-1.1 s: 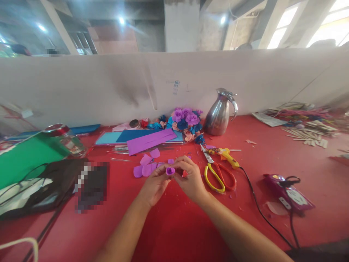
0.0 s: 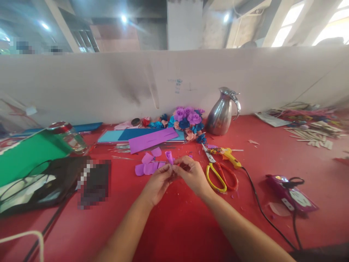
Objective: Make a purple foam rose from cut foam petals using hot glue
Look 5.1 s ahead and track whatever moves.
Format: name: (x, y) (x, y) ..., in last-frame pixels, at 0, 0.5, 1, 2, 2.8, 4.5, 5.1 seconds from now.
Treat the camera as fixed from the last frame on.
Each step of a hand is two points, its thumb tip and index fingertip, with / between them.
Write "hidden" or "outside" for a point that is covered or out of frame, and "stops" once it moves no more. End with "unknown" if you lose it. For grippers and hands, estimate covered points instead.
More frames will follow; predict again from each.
purple foam rose bud on a stem: (170, 158) (167, 160) (168, 161) (171, 158) (162, 152) stops
yellow hot glue gun: (228, 154) (228, 154) (228, 154) (228, 154) (228, 154) (230, 145) (194, 157)
left hand: (175, 168)/(175, 171) (171, 163)/(170, 166) (170, 163)/(171, 163) (175, 168)/(176, 163) (166, 161)/(164, 163) (163, 160)/(162, 160) (162, 161)/(163, 163)
right hand: (173, 167)/(172, 166) (173, 167)/(171, 165) (171, 169)/(172, 168) (172, 169)/(176, 166) (181, 170)/(178, 173) (222, 151)/(222, 151) (189, 164)/(191, 160)

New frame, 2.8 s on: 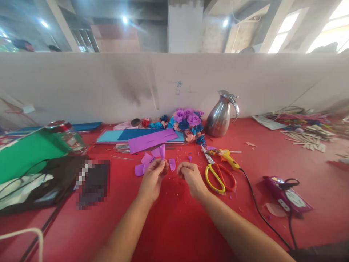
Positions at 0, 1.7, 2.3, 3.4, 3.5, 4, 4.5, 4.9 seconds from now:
purple foam rose bud on a stem: (162, 152) (165, 153) (162, 152) (168, 156) stops
yellow hot glue gun: (226, 156) (229, 147) (194, 158) (189, 161) stops
left hand: (167, 161)/(164, 163) (163, 161)/(162, 161) (162, 162)/(162, 164) (167, 164)/(167, 168) stops
right hand: (180, 171)/(178, 174) (221, 153)/(221, 153) (189, 164)/(190, 161) (188, 167)/(190, 163) stops

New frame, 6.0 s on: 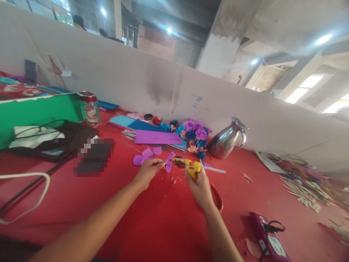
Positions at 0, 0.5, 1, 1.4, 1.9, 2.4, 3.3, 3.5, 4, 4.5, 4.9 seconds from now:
purple foam rose bud on a stem: (170, 157) (171, 156) (168, 156) (164, 154) (135, 129) (143, 133) (164, 154) (166, 161) (165, 165) (162, 161) (166, 164)
yellow hot glue gun: (191, 167) (191, 166) (216, 165) (227, 180) (229, 183) (229, 183) (229, 183) (229, 183) (229, 183) (229, 183) (227, 179)
purple foam petal: hidden hidden hidden hidden (147, 162) (148, 162) (163, 174) (166, 175) (162, 181) stops
left hand: (167, 163)/(166, 167) (168, 162)/(166, 166) (165, 160)/(165, 158) (162, 157)/(160, 155) (140, 140)/(136, 138) (145, 144)/(143, 142) (169, 164)/(167, 161) (172, 171)/(170, 167) (170, 175)/(169, 171) (168, 172)/(164, 171) (166, 177)/(163, 175)
right hand: (186, 171)/(187, 169) (186, 171)/(187, 168) (207, 165)/(208, 169) (229, 176)/(235, 179) (165, 174)/(160, 172) (150, 164)/(149, 165) (171, 171)/(169, 171) (172, 170)/(168, 169) (172, 167)/(170, 166) (177, 171)/(177, 167) (223, 184)/(229, 187)

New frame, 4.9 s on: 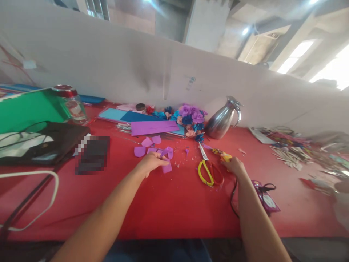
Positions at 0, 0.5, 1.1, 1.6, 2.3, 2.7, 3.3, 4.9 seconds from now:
yellow hot glue gun: (225, 156) (213, 159) (186, 171) (188, 169) (187, 170) (187, 170) (188, 171) (227, 152)
right hand: (222, 161)/(227, 163) (209, 164)/(209, 165) (185, 180)/(184, 175) (188, 177)/(187, 174) (186, 179)/(185, 177) (187, 180)/(187, 178) (187, 179)/(187, 177) (221, 152)/(225, 158)

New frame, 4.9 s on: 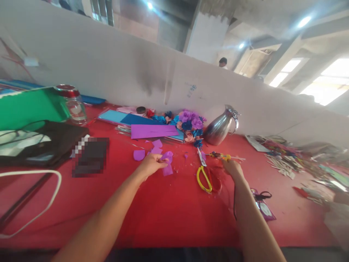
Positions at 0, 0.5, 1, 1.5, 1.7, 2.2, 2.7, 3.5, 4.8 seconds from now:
purple foam rose bud on a stem: (167, 156) (173, 166) (175, 165) (174, 162) (171, 152) (170, 143) (178, 150) (169, 148) (98, 137)
yellow hot glue gun: (226, 159) (222, 165) stops
purple foam petal: (167, 170) (167, 170) (167, 170) (167, 170) (175, 162) (188, 153) (192, 152) (180, 154) hidden
left hand: (168, 165)/(168, 163) (169, 169)/(170, 165) (176, 170)/(173, 166) (175, 167)/(174, 163) (170, 157)/(169, 158) (170, 153)/(170, 158) (177, 159)/(176, 163) (152, 155)/(157, 158) (86, 146)/(94, 149)
right hand: (220, 158)/(224, 165) (171, 172)/(169, 174) (174, 170)/(176, 176) (175, 167)/(173, 171) (179, 160)/(177, 163) (186, 153)/(185, 156) (186, 152)/(185, 155) (187, 155)/(187, 156) unknown

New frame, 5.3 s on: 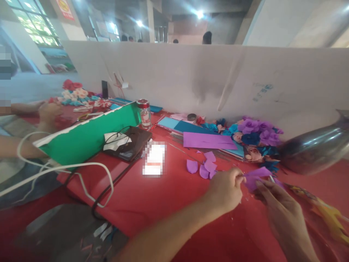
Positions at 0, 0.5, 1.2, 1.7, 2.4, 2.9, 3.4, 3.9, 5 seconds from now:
purple foam rose bud on a stem: (260, 173) (243, 175) (253, 187) (255, 188) (239, 169) (240, 166) (255, 170) (256, 173) (254, 174)
purple foam petal: hidden hidden (254, 180) (255, 180) (254, 177) (260, 177) (267, 178) (263, 178) (256, 172)
left hand: (240, 178)/(247, 185) (231, 179)/(235, 184) (232, 186)/(239, 188) (232, 187)/(238, 190) (235, 179)/(234, 183) (240, 181)/(237, 182) (254, 185)/(244, 177) (253, 186)/(245, 179) (250, 184)/(241, 179)

